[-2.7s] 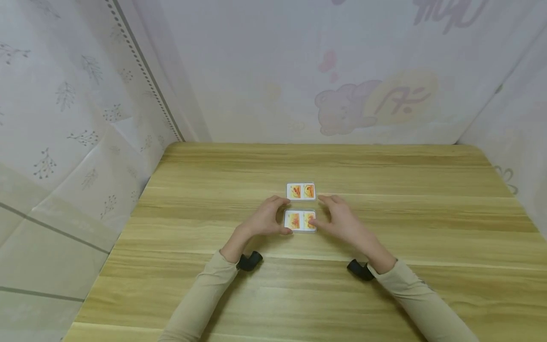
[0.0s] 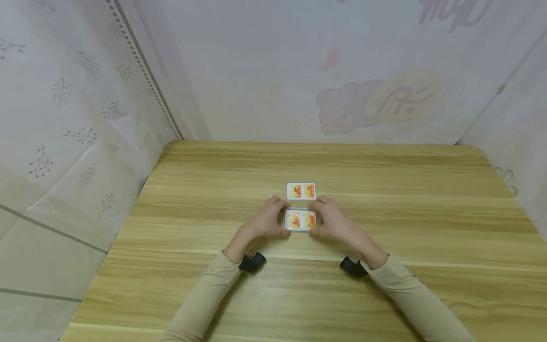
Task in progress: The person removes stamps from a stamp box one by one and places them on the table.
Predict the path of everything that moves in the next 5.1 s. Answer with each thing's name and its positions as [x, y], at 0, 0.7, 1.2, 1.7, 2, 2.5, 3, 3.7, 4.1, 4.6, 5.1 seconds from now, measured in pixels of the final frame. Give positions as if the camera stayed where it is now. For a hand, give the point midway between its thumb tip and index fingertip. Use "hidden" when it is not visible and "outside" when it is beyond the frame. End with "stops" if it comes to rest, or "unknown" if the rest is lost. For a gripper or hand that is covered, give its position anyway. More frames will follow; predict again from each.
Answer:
clear plastic box lid: [302, 219] [313, 218] [322, 217] [332, 218] [339, 219] [349, 220] [360, 222] [373, 224] [380, 224] stops
right hand: [302, 222] [316, 219] [325, 220] [334, 220] [341, 220] [352, 221] [362, 224] [375, 226] [382, 228] stops

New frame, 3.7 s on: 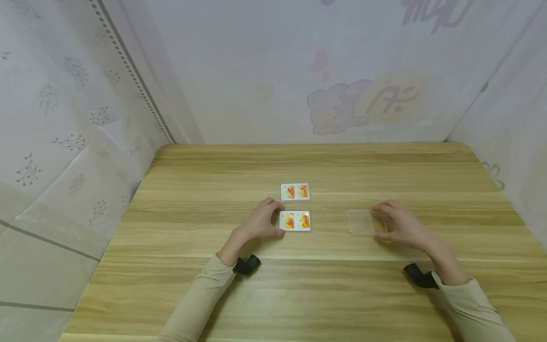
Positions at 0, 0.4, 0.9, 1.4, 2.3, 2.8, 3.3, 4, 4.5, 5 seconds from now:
right hand: [368, 224] [374, 226] [376, 225] [376, 225] [368, 216] [353, 213] [342, 212] [326, 211] [314, 211] [303, 214]

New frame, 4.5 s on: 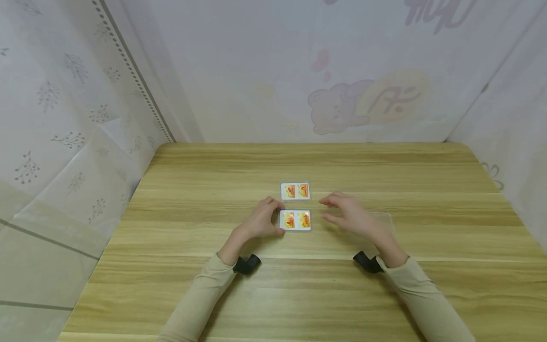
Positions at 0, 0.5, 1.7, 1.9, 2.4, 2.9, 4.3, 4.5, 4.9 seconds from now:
right hand: [315, 211] [304, 214] [297, 218] [297, 218] [298, 218] [299, 217] [302, 211] [303, 211] [308, 210]

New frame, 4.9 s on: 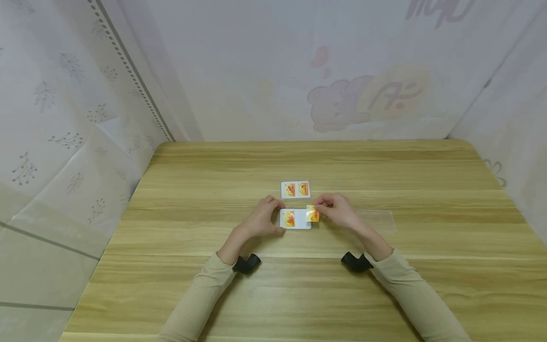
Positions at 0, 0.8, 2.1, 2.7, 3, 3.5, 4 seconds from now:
yellow and red stamp: [313, 214] [326, 212] [341, 217] stops
right hand: [309, 209] [321, 207] [337, 211] [341, 212] [342, 213] [341, 212] [333, 210]

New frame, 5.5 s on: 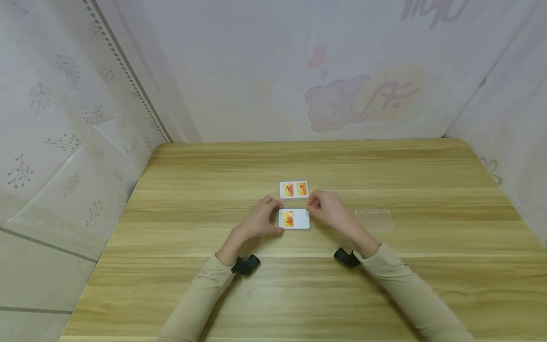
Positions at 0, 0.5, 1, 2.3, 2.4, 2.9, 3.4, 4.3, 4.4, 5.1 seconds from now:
yellow and red stamp: [288, 219] [288, 219] [288, 219] [288, 219] [288, 219] [290, 218] [291, 216] [300, 216] [300, 215] [309, 214]
right hand: [302, 208] [291, 208] [284, 212] [284, 214] [284, 214] [285, 212] [287, 210] [295, 209] [296, 209] [305, 209]

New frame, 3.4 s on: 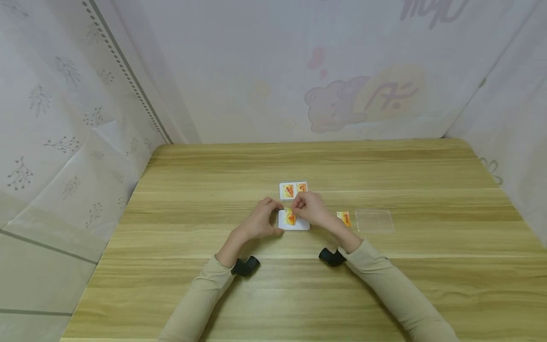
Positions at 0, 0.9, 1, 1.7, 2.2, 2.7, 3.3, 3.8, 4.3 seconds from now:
yellow and red stamp: [291, 218] [299, 217] [300, 216] [309, 215] [316, 216] [322, 216] [327, 217] stops
right hand: [287, 211] [295, 210] [296, 210] [305, 210] [313, 210] [319, 210] stops

